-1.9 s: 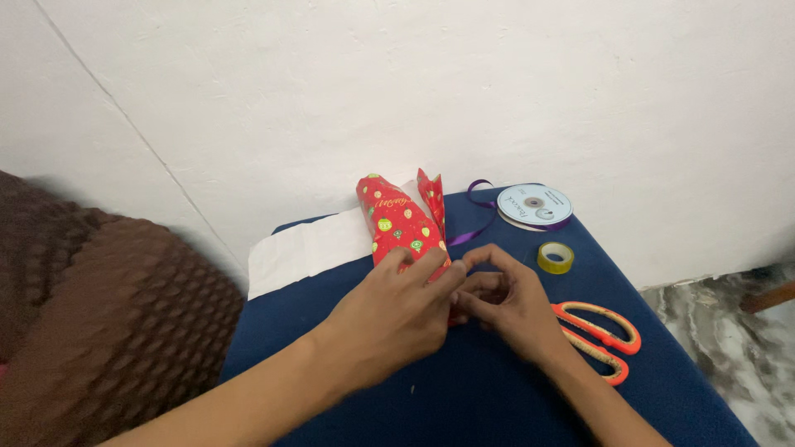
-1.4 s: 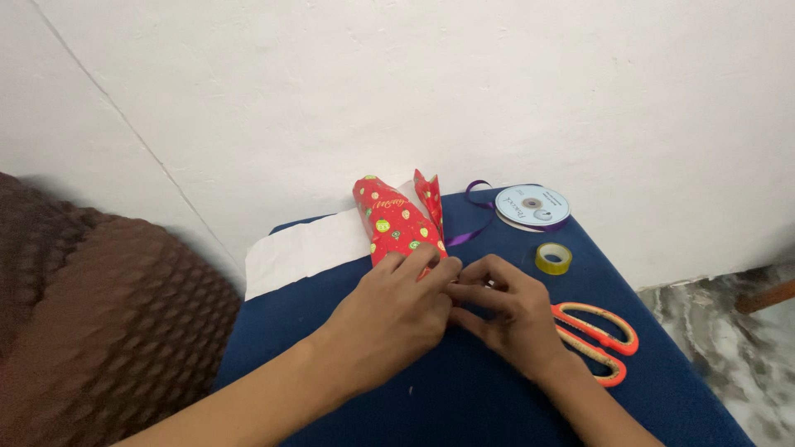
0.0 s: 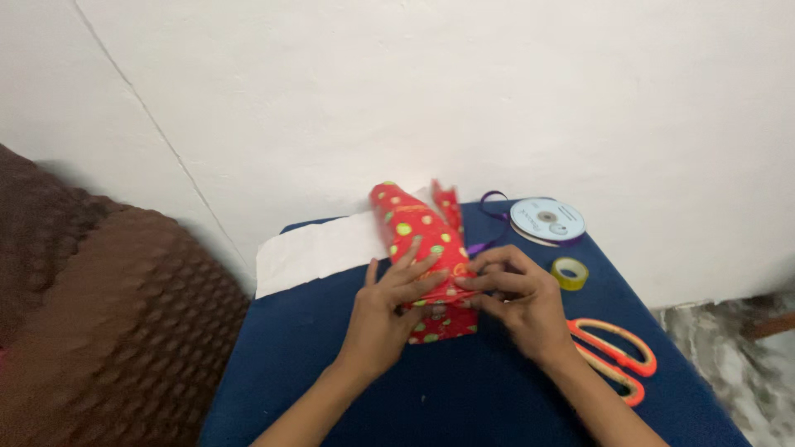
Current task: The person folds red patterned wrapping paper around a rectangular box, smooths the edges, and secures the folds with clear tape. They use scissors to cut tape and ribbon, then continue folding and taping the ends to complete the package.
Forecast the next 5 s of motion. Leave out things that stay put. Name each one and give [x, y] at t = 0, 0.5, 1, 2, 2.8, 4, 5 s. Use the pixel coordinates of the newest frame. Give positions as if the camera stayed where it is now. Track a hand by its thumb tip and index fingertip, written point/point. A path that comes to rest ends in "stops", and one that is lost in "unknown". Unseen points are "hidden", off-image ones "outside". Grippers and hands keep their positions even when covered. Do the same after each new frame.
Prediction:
box wrapped in red patterned paper: [427, 258] [428, 252] [426, 251] [423, 244] stops
left hand: [425, 311]/[447, 271] [423, 311]/[446, 279] [422, 317]/[430, 261] [434, 294]/[440, 263] [449, 308]/[446, 261] [396, 267]/[408, 256] [399, 289]/[396, 278]
right hand: [470, 303]/[461, 281] [486, 303]/[468, 290] [491, 302]/[471, 285] [476, 308]/[455, 290] [460, 301]/[465, 281] [437, 309]/[446, 276] [438, 311]/[442, 279]

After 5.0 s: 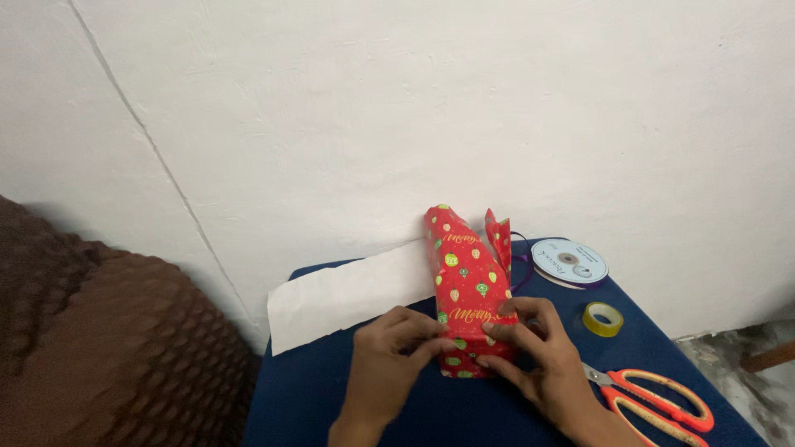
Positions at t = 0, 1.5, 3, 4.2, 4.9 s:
yellowish roll of clear tape: [602, 319] [602, 319] [602, 319] [573, 315] [494, 350]
left hand: [448, 342]/[442, 329] [490, 362]/[488, 300] [484, 353]/[477, 305] [507, 340]/[505, 306] [481, 323]/[476, 318]
right hand: [482, 362]/[486, 328] [494, 353]/[509, 337] [628, 290]/[631, 281] [579, 335]/[567, 296] [525, 399]/[513, 366]

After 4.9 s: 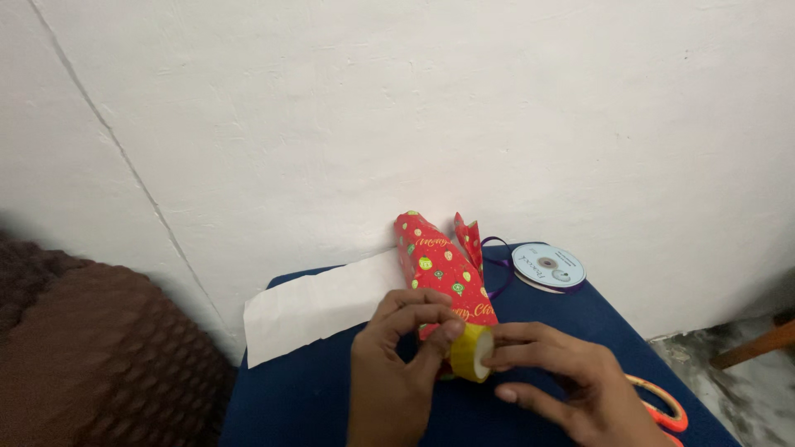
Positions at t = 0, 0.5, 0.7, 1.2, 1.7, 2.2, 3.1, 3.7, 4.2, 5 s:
yellowish roll of clear tape: [472, 351] [474, 376] [458, 383] [455, 420] [475, 445] outside [453, 423] [487, 438] hidden hidden
orange-handled scissors: [646, 402] [646, 402] [646, 402] [600, 381] [612, 408] [570, 410] [601, 375] [607, 427] stops
left hand: [459, 325]/[455, 320] [461, 325]/[456, 317] [462, 359]/[449, 309] [462, 384]/[446, 323] [489, 414]/[470, 342] [496, 424]/[477, 352] [462, 367]/[457, 292] [487, 385]/[487, 279] [470, 328]/[432, 283] [472, 355]/[440, 295]
right hand: [503, 399]/[491, 367] [488, 391]/[481, 388] [504, 412]/[490, 368] [632, 400]/[636, 380] [662, 436]/[614, 372] outside/[629, 403] [596, 357]/[606, 327] [512, 280]/[500, 276] [559, 319]/[559, 314] [489, 358]/[502, 347]

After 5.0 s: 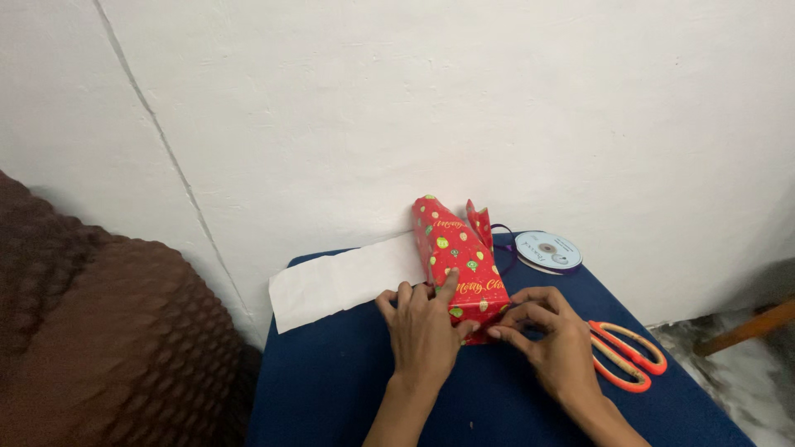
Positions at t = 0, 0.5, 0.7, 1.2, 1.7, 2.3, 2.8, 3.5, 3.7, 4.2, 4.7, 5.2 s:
yellowish roll of clear tape: hidden hidden hidden hidden hidden hidden hidden hidden hidden hidden [389, 298] [451, 320]
orange-handled scissors: [609, 346] [609, 346] [609, 346] [609, 346] [609, 346] [609, 346] [609, 346] [609, 346] [609, 346] [609, 346] [604, 335] [567, 256]
left hand: [479, 328]/[450, 274] [477, 331]/[446, 273] [478, 333]/[447, 273] [477, 331]/[446, 273] [478, 331]/[449, 273] [477, 329]/[448, 275] [477, 332]/[448, 276] [469, 336]/[444, 272] [466, 336]/[446, 268] [472, 329]/[445, 273] [398, 290]/[379, 236] [443, 287]/[444, 282]
right hand: [495, 332]/[507, 322] [496, 324]/[509, 318] [496, 324]/[508, 318] [493, 325]/[508, 321] [491, 321]/[512, 313] [503, 313]/[505, 289] [510, 320]/[525, 276] [480, 324]/[488, 287] [477, 325]/[491, 288] [493, 346]/[503, 284] [637, 361]/[641, 359] [515, 319]/[536, 275]

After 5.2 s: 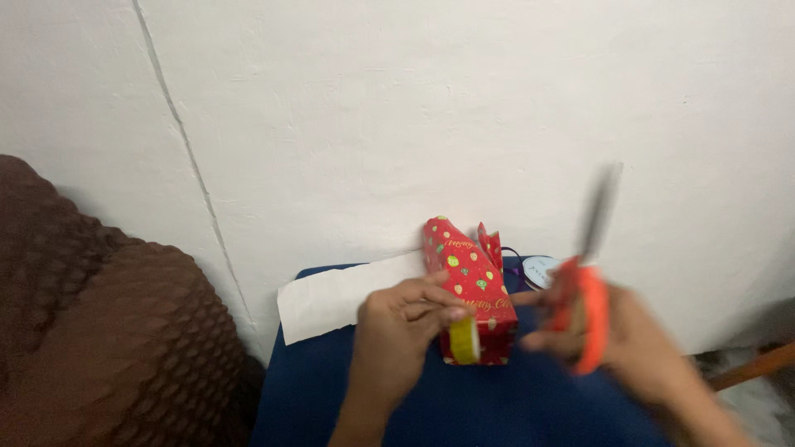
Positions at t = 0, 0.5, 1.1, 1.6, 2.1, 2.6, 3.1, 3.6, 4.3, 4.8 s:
yellowish roll of clear tape: [465, 339] [485, 369] [485, 384] [499, 417] [494, 414] [465, 376] [439, 389] [441, 391] hidden hidden
orange-handled scissors: [588, 279] [525, 324] [588, 380] [585, 384] [579, 381] [626, 337] [589, 354] stops
left hand: [458, 306]/[458, 302] [463, 304]/[461, 296] [483, 354]/[479, 300] [499, 387]/[509, 331] [499, 384]/[505, 327] [464, 351]/[456, 276] [478, 317]/[479, 276] [482, 319]/[487, 283] [456, 330]/[459, 296] [462, 348]/[467, 302]
right hand: [526, 341]/[546, 299] [492, 363]/[500, 347] [608, 410]/[585, 360] [601, 437]/[625, 394] [597, 437]/[623, 389] [610, 367]/[633, 361] [541, 295]/[543, 273] [495, 290]/[500, 288] [491, 351]/[497, 342] [478, 346]/[489, 335]

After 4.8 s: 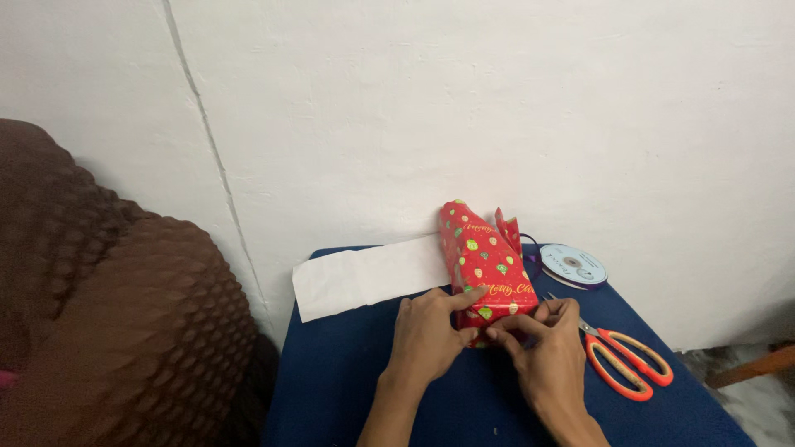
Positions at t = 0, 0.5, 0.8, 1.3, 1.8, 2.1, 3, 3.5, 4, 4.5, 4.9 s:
yellowish roll of clear tape: hidden hidden hidden hidden hidden hidden hidden hidden [405, 327] [504, 342] [523, 326]
left hand: [477, 334]/[484, 288] [476, 329]/[484, 291] [486, 317]/[483, 292] [485, 315]/[481, 293] [482, 314]/[480, 295] [480, 313]/[479, 294] [480, 320]/[478, 291] [483, 322]/[478, 297] [418, 277]/[412, 248] [508, 320]/[496, 270] [506, 304]/[489, 259]
right hand: [493, 333]/[504, 322] [490, 326]/[505, 323] [488, 324]/[505, 323] [509, 343]/[556, 328] [485, 326]/[550, 277] [501, 341]/[550, 286] [488, 341]/[526, 274] [492, 342]/[526, 276] [558, 329]/[573, 293] [500, 352]/[513, 313] [527, 324]/[527, 307]

